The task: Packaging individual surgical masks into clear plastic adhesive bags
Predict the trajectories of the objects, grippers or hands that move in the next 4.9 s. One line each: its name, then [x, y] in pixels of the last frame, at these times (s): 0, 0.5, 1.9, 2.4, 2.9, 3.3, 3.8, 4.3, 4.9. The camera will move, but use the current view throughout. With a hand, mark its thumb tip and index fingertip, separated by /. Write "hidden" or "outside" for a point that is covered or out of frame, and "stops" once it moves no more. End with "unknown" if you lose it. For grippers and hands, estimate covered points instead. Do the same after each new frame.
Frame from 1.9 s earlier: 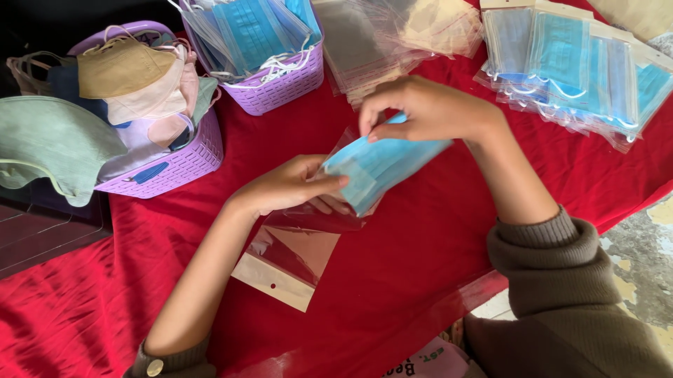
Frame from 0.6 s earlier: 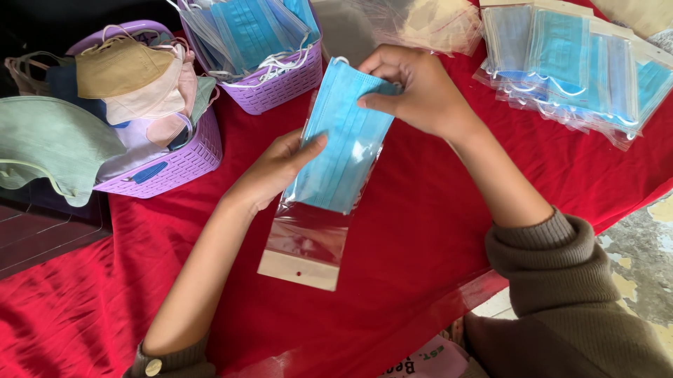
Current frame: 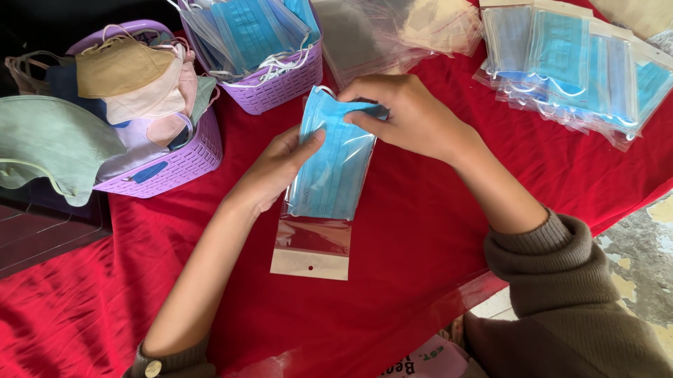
turquoise surgical mask: [334, 155] [335, 152] [317, 169] [318, 169] [313, 173] [331, 185] [440, 41] [580, 49] [585, 56]
clear plastic bag with white header: [323, 189] [326, 183] [309, 176] [309, 176] [306, 176] [321, 187] [429, 35] [582, 45] [586, 53]
left hand: [326, 126]/[339, 128] [327, 134]/[342, 119] [346, 164]/[326, 131] [347, 167]/[327, 128] [346, 167]/[315, 122] [282, 121]/[303, 107] [240, 112]/[279, 110] [252, 115]/[279, 112] [292, 131]/[299, 124]
right hand: [343, 114]/[335, 103] [349, 103]/[347, 84] [356, 118]/[339, 112] [386, 110]/[379, 126] [321, 153]/[306, 121] [351, 155]/[340, 143] [494, 41]/[486, 26] [588, 86]/[641, 53] [390, 83]/[388, 54]

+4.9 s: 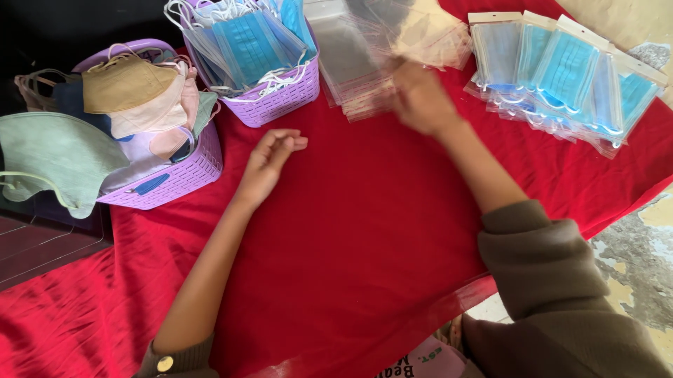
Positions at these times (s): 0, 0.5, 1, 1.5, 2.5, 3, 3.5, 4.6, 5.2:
turquoise surgical mask: [249, 46] [249, 46] [248, 42] [233, 29] [363, 231] stops
clear plastic bag with white header: hidden hidden hidden [347, 53] [354, 59] [380, 171] [322, 192] [275, 170] [285, 209]
left hand: [291, 141]/[297, 134] [253, 84]/[253, 77] [258, 80]/[216, 80] [203, 50]/[193, 56] [330, 199]/[320, 181] [336, 191]/[360, 181] [318, 188]/[327, 199] [276, 176]/[283, 174] [294, 182]/[301, 189]
right hand: [385, 94]/[383, 67] [372, 111]/[366, 88] [373, 110]/[366, 88] [374, 106]/[369, 93] [388, 97]/[390, 99] [390, 132]/[382, 128] [357, 149]/[339, 119] [323, 210]/[324, 189] [329, 205]/[326, 189]

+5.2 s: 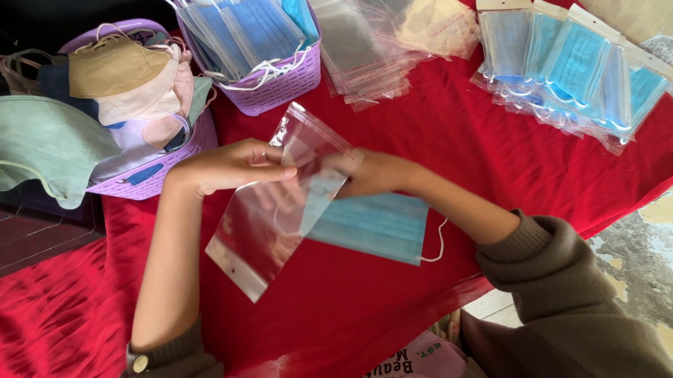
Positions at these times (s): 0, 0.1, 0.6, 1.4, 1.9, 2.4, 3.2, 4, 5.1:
turquoise surgical mask: [364, 223] [365, 211] [364, 185] [429, 103] [417, 125] [394, 134] [405, 156] [402, 156] [389, 163]
clear plastic bag with white header: [282, 202] [282, 195] [291, 199] [316, 185] [321, 211] [319, 224] [307, 217] stops
left hand: [292, 174]/[298, 181] [291, 172]/[303, 172] [309, 158]/[317, 165] [325, 149]/[331, 148] [345, 180]/[353, 175] [348, 179]/[363, 161] [345, 170]/[360, 151] [345, 169]/[358, 156] [339, 153]/[345, 157]
right hand: [328, 197]/[324, 181] [333, 184]/[331, 173] [324, 161]/[322, 147] [404, 81]/[406, 69] [384, 110]/[385, 98] [362, 117]/[355, 83] [372, 148]/[360, 118] [364, 146]/[356, 134] [362, 145]/[340, 120]

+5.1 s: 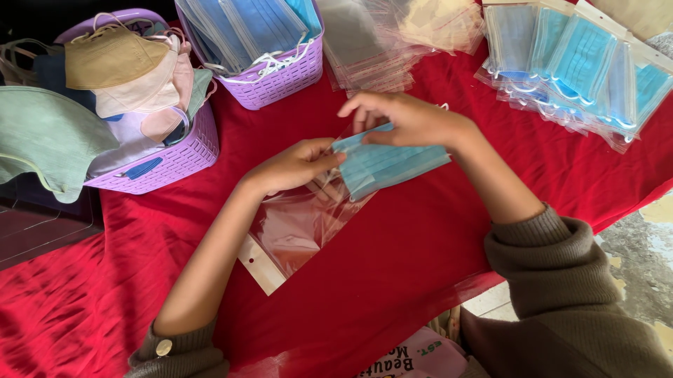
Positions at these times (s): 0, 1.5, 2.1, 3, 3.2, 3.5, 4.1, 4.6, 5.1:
turquoise surgical mask: [391, 161] [376, 115] [352, 131] [327, 163] [322, 172] [321, 170] [332, 137] [335, 147] [396, 85]
clear plastic bag with white header: [307, 212] [300, 195] [311, 188] [316, 179] [314, 183] [315, 179] [321, 140] [325, 150] [388, 78]
left hand: [341, 150]/[347, 154] [330, 137]/[315, 153] [331, 130]/[316, 147] [323, 116]/[333, 116] [326, 113]/[336, 112] [329, 116]/[338, 110] [345, 147]/[330, 112] [361, 176]/[347, 123] [356, 162]/[352, 110]
right hand: [364, 141]/[343, 116] [394, 92]/[399, 87] [367, 109]/[359, 93] [355, 105]/[349, 117] [344, 116]/[335, 120] [335, 136]/[329, 114] [378, 95]/[388, 90] [358, 124]/[345, 110] [440, 79]/[426, 66]

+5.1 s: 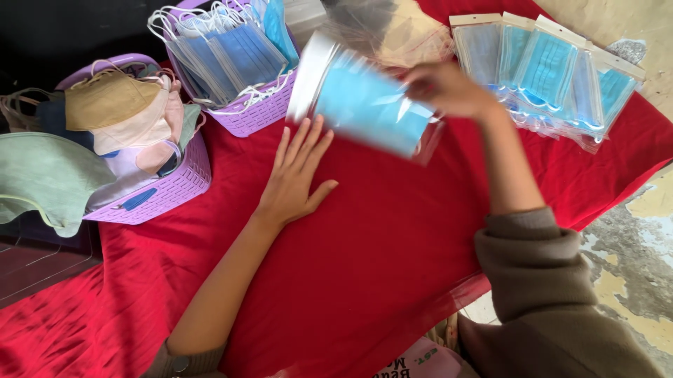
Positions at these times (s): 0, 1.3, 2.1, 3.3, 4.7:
turquoise surgical mask: [373, 105] [500, 57] stops
clear plastic bag with white header: [365, 100] [501, 53] stops
pale blue surgical mask: [247, 56] [247, 56] [240, 43] [352, 221] [352, 221]
clear plastic bag with white header: hidden [325, 52] [325, 52] [334, 60] [303, 267]
left hand: [339, 180]/[331, 132] [287, 127]/[279, 94] [221, 68]/[223, 63] [325, 169]/[324, 147] [318, 226]/[318, 235]
right hand: [413, 98]/[400, 86] [358, 158]/[375, 155] [359, 122]/[362, 121] [368, 107]/[373, 98] [349, 192]/[317, 170]

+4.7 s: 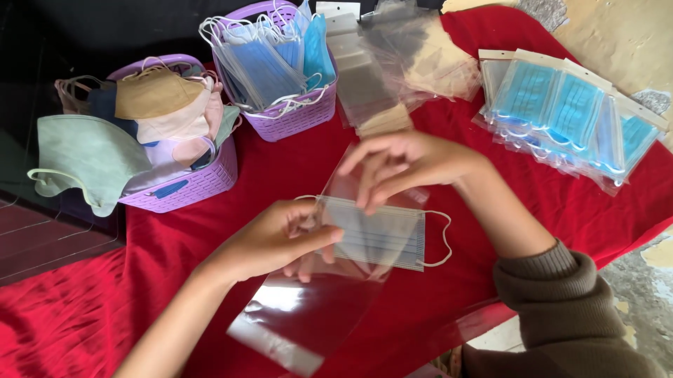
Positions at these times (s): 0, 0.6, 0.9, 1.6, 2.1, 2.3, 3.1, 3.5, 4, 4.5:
pale blue surgical mask: [371, 233] [371, 233] [371, 233] [372, 232] [374, 238] [369, 232] [409, 165] [398, 196] [396, 207] [370, 218]
clear plastic bag with white header: [328, 268] [290, 296] [308, 299] [302, 269] [288, 256] [299, 250] [298, 265] [297, 274] [292, 284] [294, 291]
left hand: [340, 232]/[338, 242] [281, 203]/[326, 231] [280, 225]/[336, 244] [293, 221]/[315, 222] [291, 214]/[305, 217] [288, 204]/[311, 203] [305, 215]/[320, 215] [320, 230]/[332, 232] [319, 244]/[333, 239] [324, 242]/[338, 227]
right hand: [374, 204]/[345, 179] [322, 228]/[322, 222] [327, 241]/[327, 240] [333, 198]/[322, 172] [335, 210]/[336, 197] [331, 205]/[333, 194] [392, 136]/[388, 122] [366, 171]/[362, 161] [361, 183]/[355, 172] [337, 193]/[335, 175]

